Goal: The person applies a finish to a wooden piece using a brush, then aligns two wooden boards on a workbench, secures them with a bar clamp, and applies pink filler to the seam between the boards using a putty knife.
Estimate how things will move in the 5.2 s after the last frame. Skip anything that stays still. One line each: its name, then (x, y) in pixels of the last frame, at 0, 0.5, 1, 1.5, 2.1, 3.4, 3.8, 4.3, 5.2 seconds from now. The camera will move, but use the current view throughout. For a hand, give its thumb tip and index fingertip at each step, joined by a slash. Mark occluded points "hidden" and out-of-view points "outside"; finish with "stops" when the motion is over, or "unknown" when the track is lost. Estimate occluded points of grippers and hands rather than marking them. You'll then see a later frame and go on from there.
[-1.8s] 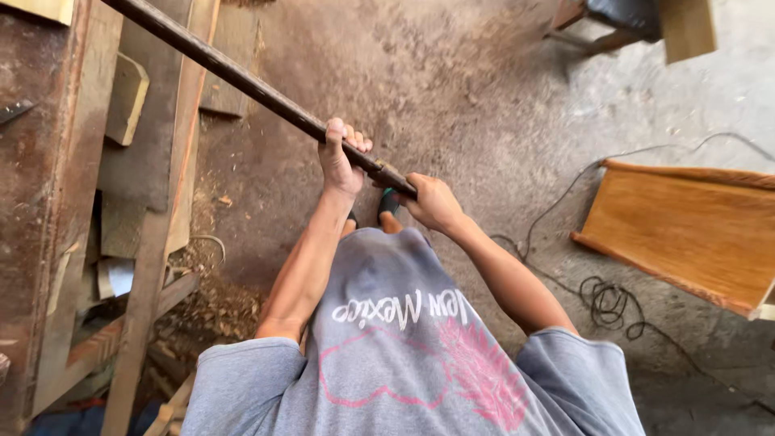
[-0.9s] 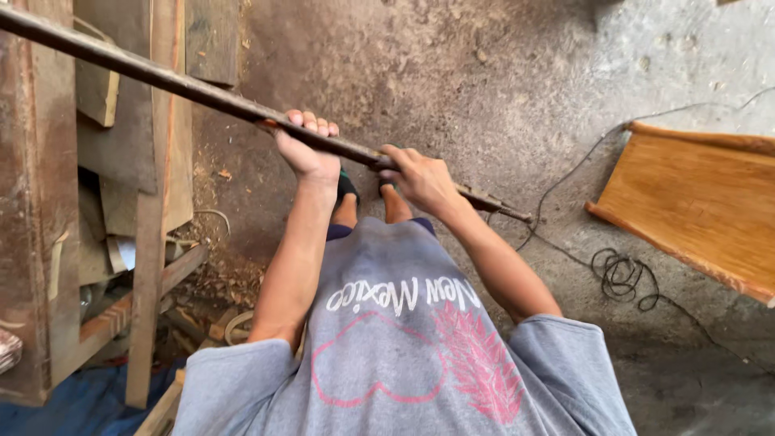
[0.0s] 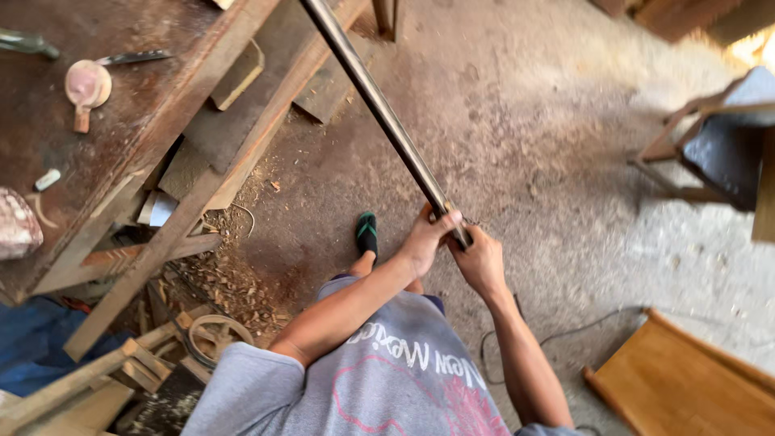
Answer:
long metal bar clamp: (400, 139) (414, 142) (422, 159) (423, 178) (395, 155) (370, 130) (334, 81) (323, 62) (294, 103)
left hand: (450, 215)/(444, 208) (477, 225)/(465, 216) (477, 250)/(478, 221) (416, 165)/(416, 152) (384, 147)/(371, 115) (332, 105)/(361, 107) (323, 96)/(353, 85) (318, 106)/(343, 88) (281, 108)/(305, 131)
right hand: (444, 234)/(458, 231) (466, 241)/(478, 237) (466, 246)/(487, 230) (482, 288)/(498, 272) (484, 279)/(497, 261) (433, 220)/(445, 200) (439, 146)/(437, 136) outside/(346, 0) (336, 116)/(340, 108)

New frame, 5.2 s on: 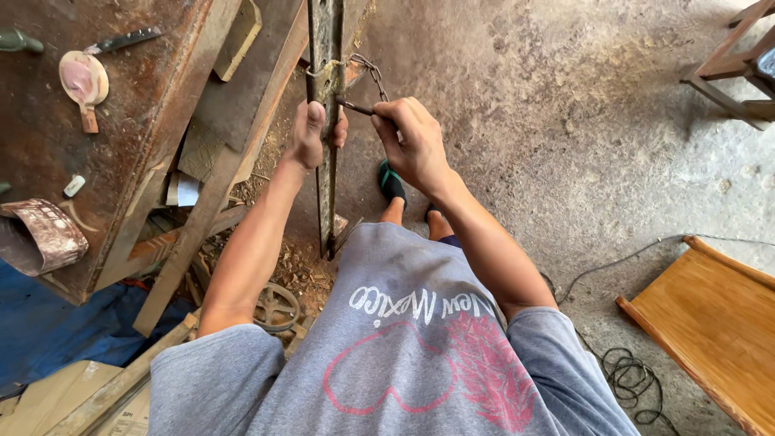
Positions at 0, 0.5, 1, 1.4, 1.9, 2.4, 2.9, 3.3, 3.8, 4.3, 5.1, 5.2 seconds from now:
long metal bar clamp: (325, 103) (313, 109) (319, 99) (371, 85) (434, 100) (432, 107) (426, 92) (431, 92) (416, 84) (431, 111) (416, 96) (396, 73)
left hand: (311, 111)/(336, 126) (308, 137)/(330, 124) (326, 144)/(355, 122) (376, 132)/(397, 99) (438, 131)/(441, 112) (435, 122)/(440, 103) (413, 114)/(420, 101) (425, 123)/(429, 119) (437, 106)/(436, 114) (417, 67)/(431, 87) (370, 43)/(401, 60) (357, 30)/(388, 50)
right hand: (374, 115)/(378, 107) (369, 129)/(369, 116) (387, 136)/(381, 122) (433, 125)/(424, 97) (475, 123)/(471, 111) (469, 121)/(468, 107) (465, 116)/(466, 99) (444, 109)/(460, 95) (521, 160)/(530, 147) (522, 220)/(496, 237) (630, 246)/(605, 228) (631, 225)/(613, 197)

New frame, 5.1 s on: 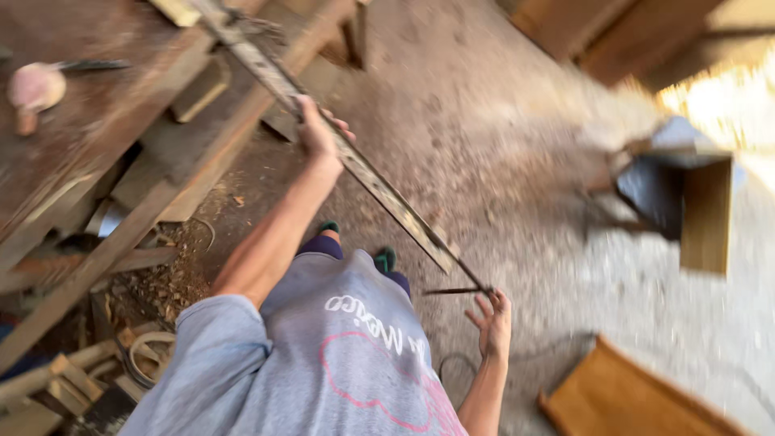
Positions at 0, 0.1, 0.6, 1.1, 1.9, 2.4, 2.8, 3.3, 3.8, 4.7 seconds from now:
long metal bar clamp: (333, 143) (318, 122) outside outside outside outside outside outside outside outside
left hand: (297, 94)/(323, 113) (288, 83)/(313, 104) outside outside outside outside outside outside outside outside
right hand: (508, 300)/(493, 286) (505, 279)/(497, 258) (403, 178)/(407, 180) (318, 35)/(325, 43) (326, 16)/(338, 18) (302, 41)/(313, 43) (298, 32)/(307, 34) (290, 20)/(301, 22) (310, 53)/(315, 53) (331, 36)/(326, 49)

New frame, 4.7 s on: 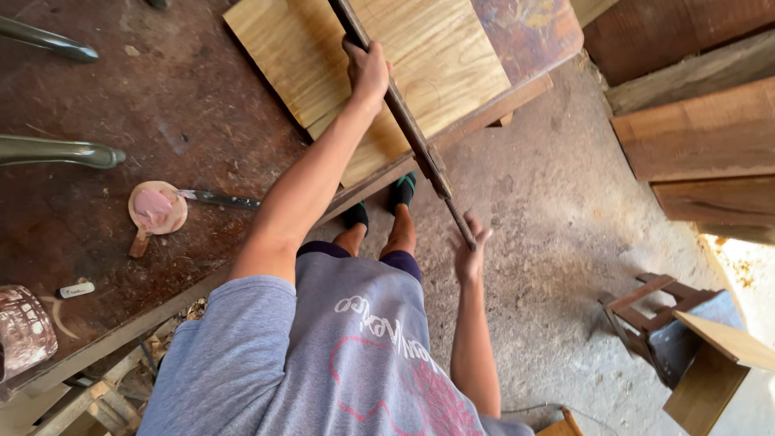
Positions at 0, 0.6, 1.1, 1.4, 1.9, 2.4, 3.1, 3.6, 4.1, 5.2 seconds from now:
long metal bar clamp: (397, 107) (420, 101) (407, 105) (413, 119) (421, 119) (407, 69) (428, 86) (416, 107) (417, 110) (405, 112)
left hand: (374, 44)/(363, 36) (400, 40)/(380, 45) (390, 53)/(378, 56) (385, 50)/(373, 49) (388, 48)/(373, 49) (408, 38)/(387, 42) (412, 41)/(389, 44) (389, 43)/(378, 45) (386, 42)/(377, 43) (384, 49)/(376, 51)
right hand: (488, 228)/(467, 214) (463, 256)/(457, 255) (510, 209)/(512, 197) (499, 273)/(485, 265) (511, 232)/(505, 216) (497, 233)/(505, 227) (517, 226)/(544, 218) (444, 256)/(448, 237) (488, 237)/(489, 209) (457, 250)/(465, 236)

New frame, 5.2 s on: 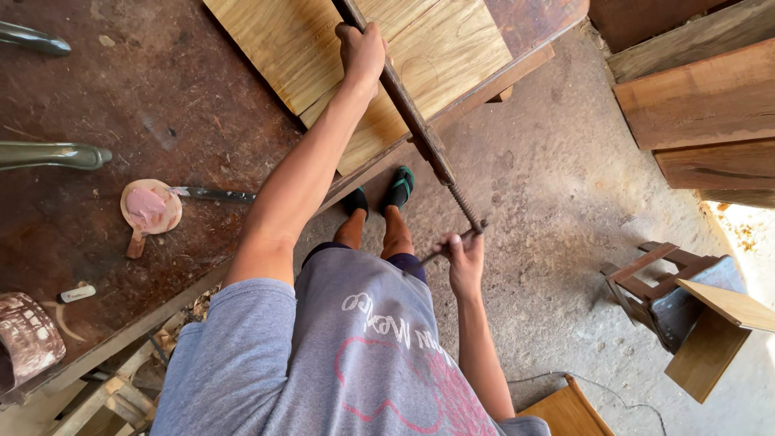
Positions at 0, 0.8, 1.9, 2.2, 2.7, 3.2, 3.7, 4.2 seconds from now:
long metal bar clamp: (397, 94) (420, 95) (420, 110) (417, 108) stops
left hand: (371, 26)/(363, 29) (398, 39)/(385, 40) (386, 31)/(381, 41) (385, 39)/(377, 43) (387, 34)/(378, 37) (383, 37)/(376, 43) (392, 36)/(384, 40) (390, 44)/(380, 43)
right hand: (458, 235)/(465, 220) (547, 188)/(567, 175) (516, 234)/(519, 210) (450, 255)/(444, 229) (486, 227)/(477, 206) (516, 215)/(510, 190) (450, 261)/(479, 232) (495, 244)/(507, 234)

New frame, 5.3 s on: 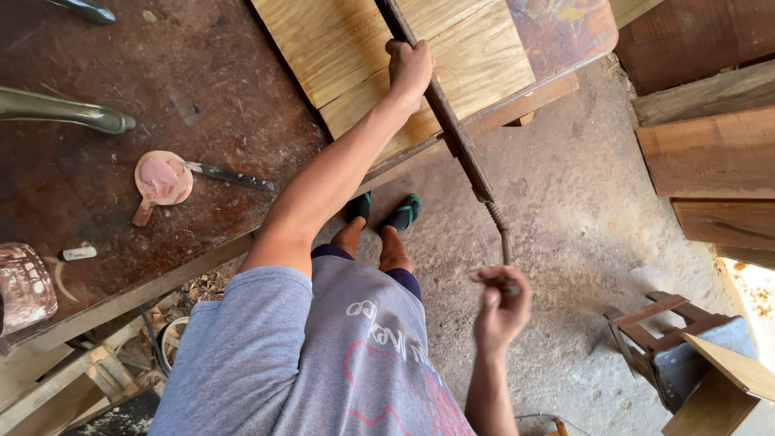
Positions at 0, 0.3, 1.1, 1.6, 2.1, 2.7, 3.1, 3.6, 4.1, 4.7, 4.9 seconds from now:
long metal bar clamp: (438, 103) (436, 111) (440, 113) (442, 113) (442, 114) (441, 113) (440, 114) (438, 110) (436, 110) (428, 82) (424, 80)
left hand: (427, 47)/(419, 48) (423, 50)/(414, 51) (423, 49)/(414, 49) (424, 47)/(414, 48) (424, 48)/(415, 49) (424, 51)/(413, 50) (423, 53)/(415, 58) (444, 45)/(439, 33) (437, 59)/(434, 77) (441, 86)/(400, 52) (452, 99)/(414, 69)
right hand: (500, 281)/(508, 265) (583, 209)/(579, 204) (434, 246)/(434, 243) (416, 286)/(465, 257) (475, 279)/(487, 265) (569, 240)/(562, 230) (582, 236)/(562, 222) (578, 236)/(559, 221) (598, 207)/(600, 190) (563, 193)/(587, 178) (558, 188)/(592, 178)

